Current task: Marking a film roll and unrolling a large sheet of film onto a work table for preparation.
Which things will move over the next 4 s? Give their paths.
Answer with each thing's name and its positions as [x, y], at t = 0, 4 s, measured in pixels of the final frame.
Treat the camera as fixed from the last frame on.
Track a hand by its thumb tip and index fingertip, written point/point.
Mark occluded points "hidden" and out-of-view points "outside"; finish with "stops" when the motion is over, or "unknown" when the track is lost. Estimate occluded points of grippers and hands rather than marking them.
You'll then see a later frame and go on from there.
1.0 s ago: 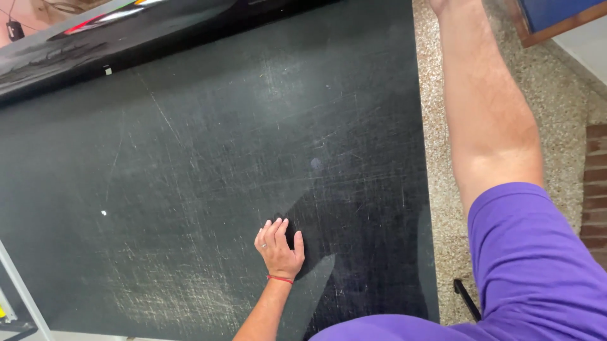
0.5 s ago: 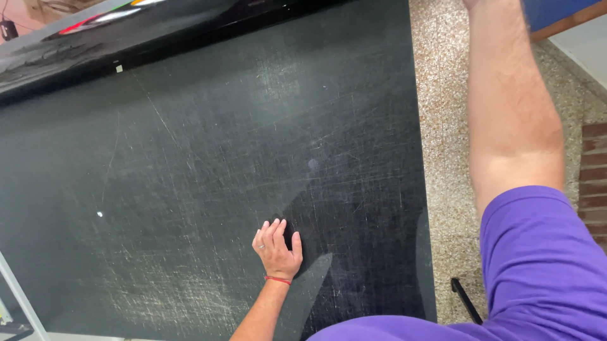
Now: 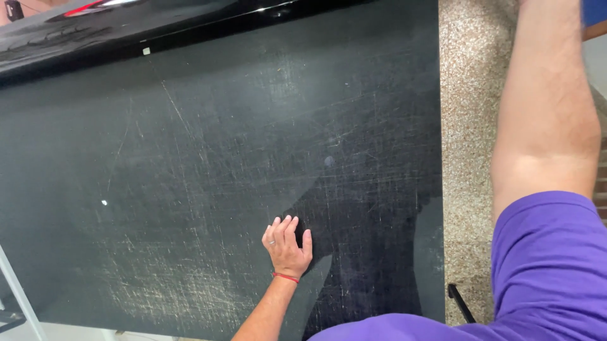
glossy dark film roll and sheet: [171, 21] [172, 89]
left hand: [308, 230]/[297, 218] [54, 142]/[73, 148]
right hand: [527, 2]/outside [413, 76]/[407, 70]

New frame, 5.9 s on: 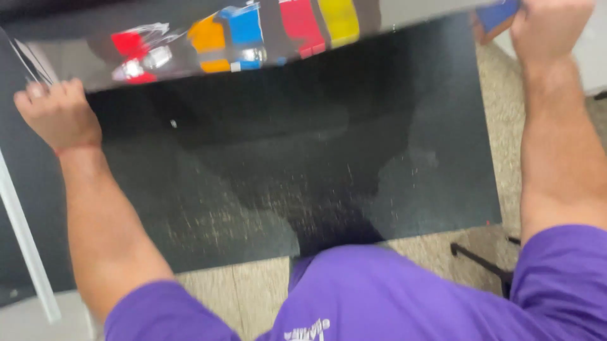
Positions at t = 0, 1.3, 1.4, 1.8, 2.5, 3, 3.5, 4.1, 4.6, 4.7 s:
glossy dark film roll and sheet: [275, 38] [318, 150] [321, 154] [337, 203] [330, 242] [310, 295] [297, 243] [292, 208] [288, 212] [271, 214]
left hand: [64, 92]/[76, 100] [15, 242]/[36, 237] [11, 249]/[33, 245] outside/[20, 291] outside outside [149, 333]/[157, 327] [222, 322]/[220, 324] outside outside

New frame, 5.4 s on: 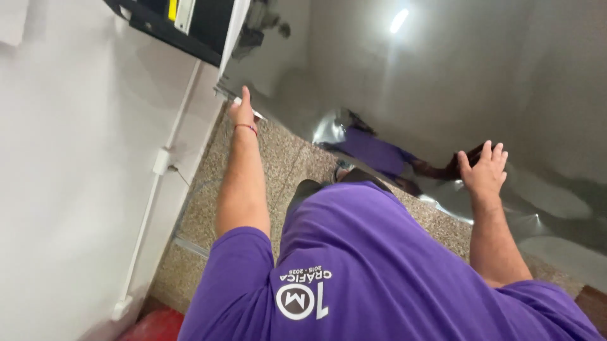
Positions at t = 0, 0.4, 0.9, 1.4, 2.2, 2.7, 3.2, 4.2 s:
glossy dark film roll and sheet: [427, 95] [428, 96] [412, 96] [412, 101] [405, 71] [388, 74] [389, 77] [394, 101]
small piece of masking tape: [237, 101] [237, 101] [237, 101] [237, 101] [237, 101] [231, 124] [234, 126] hidden
left hand: [246, 91]/[251, 103] [243, 106]/[243, 113] [247, 121]/[243, 128] [250, 120]/[249, 124] [250, 122]/[253, 126] [243, 121]/[248, 125] stops
right hand: [459, 157]/[490, 145] [454, 154]/[483, 146] [453, 160]/[476, 155] [396, 120]/[408, 110] [242, 58]/[238, 51] [244, 129]/[241, 121] [245, 129]/[244, 125] [247, 157]/[250, 151]

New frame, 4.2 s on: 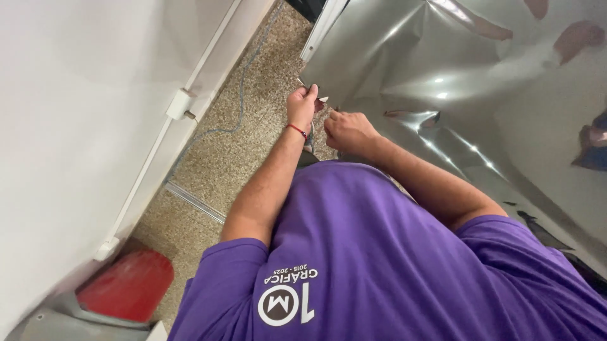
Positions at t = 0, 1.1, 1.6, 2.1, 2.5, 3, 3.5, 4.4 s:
glossy dark film roll and sheet: [474, 95] [455, 135] [433, 121] [441, 132] [422, 130] [424, 132] [429, 133] [437, 136]
small piece of masking tape: hidden [387, 195] [393, 252] hidden hidden hidden hidden [484, 228]
left hand: [316, 84]/[319, 89] [293, 58]/[292, 62] [274, 64]/[276, 70] [325, 54]/[304, 65] [295, 54]/[295, 62] [301, 56]/[302, 59] [302, 31]/[299, 33] [319, 38]/[308, 35]
right hand: [328, 133]/[332, 127] [385, 205]/[387, 202] [395, 259]/[399, 256] [460, 209]/[452, 215] [479, 204]/[476, 210] [487, 214]/[480, 217] [491, 216]/[485, 222] [493, 216]/[485, 221]

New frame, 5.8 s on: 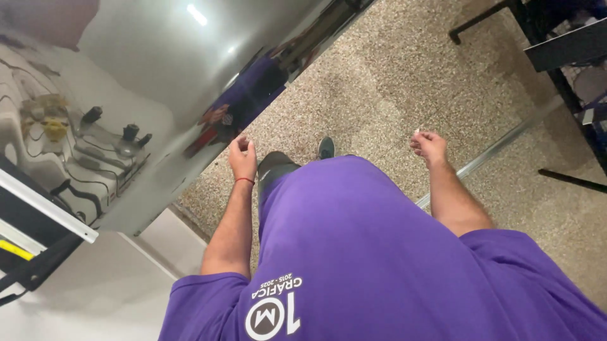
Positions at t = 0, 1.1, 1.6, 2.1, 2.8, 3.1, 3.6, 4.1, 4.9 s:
glossy dark film roll and sheet: [142, 95] [282, 48] [277, 40] [275, 39] [280, 39] [289, 42] outside stops
small piece of masking tape: [416, 133] [300, 53] [278, 69] [280, 75] [302, 60] [313, 52] [332, 39] hidden hidden
small piece of masking tape: [309, 82] [309, 82] hidden hidden hidden [319, 67] hidden hidden hidden
left hand: [250, 143]/[244, 137] [294, 86]/[296, 91] [296, 76]/[298, 81] [298, 78]/[299, 83] [301, 82]/[301, 87] [304, 85]/[302, 94] [350, 59]/[342, 55] [361, 40]/[354, 38] [404, 3]/outside
right hand: [413, 131]/[417, 132] [318, 62]/[302, 50] [305, 73]/[280, 65] [303, 75]/[282, 70] [305, 75]/[292, 72] [335, 77]/[318, 67] [345, 51]/[334, 41] [361, 43]/[362, 47] [389, 6]/[393, 9]

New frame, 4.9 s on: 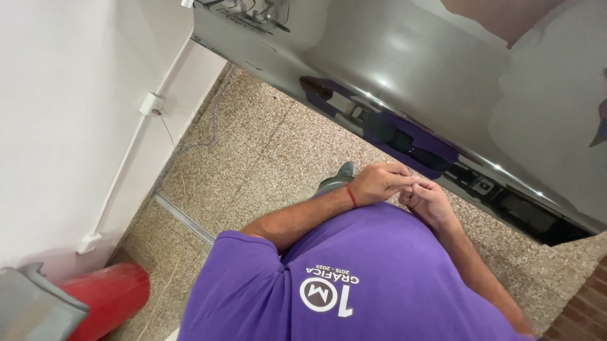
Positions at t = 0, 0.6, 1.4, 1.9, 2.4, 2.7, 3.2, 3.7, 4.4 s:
glossy dark film roll and sheet: [436, 90] [436, 90] [457, 101] [493, 111] [505, 116] stops
small piece of masking tape: [551, 244] [551, 244] hidden hidden hidden hidden hidden hidden [570, 267]
left hand: [411, 187]/[417, 181] [450, 179]/[459, 176] [518, 245]/[518, 240] [524, 248]/[523, 244] [521, 253]/[519, 251] [519, 253]/[517, 252] [521, 256]/[520, 253] [522, 255]/[523, 253] [525, 253]/[523, 247]
right hand: [411, 182]/[410, 185] [447, 202]/[445, 196] [532, 241]/[531, 239] [519, 242]/[520, 240] [524, 247]/[520, 245] [527, 247]/[523, 245] [531, 249]/[528, 246] stops

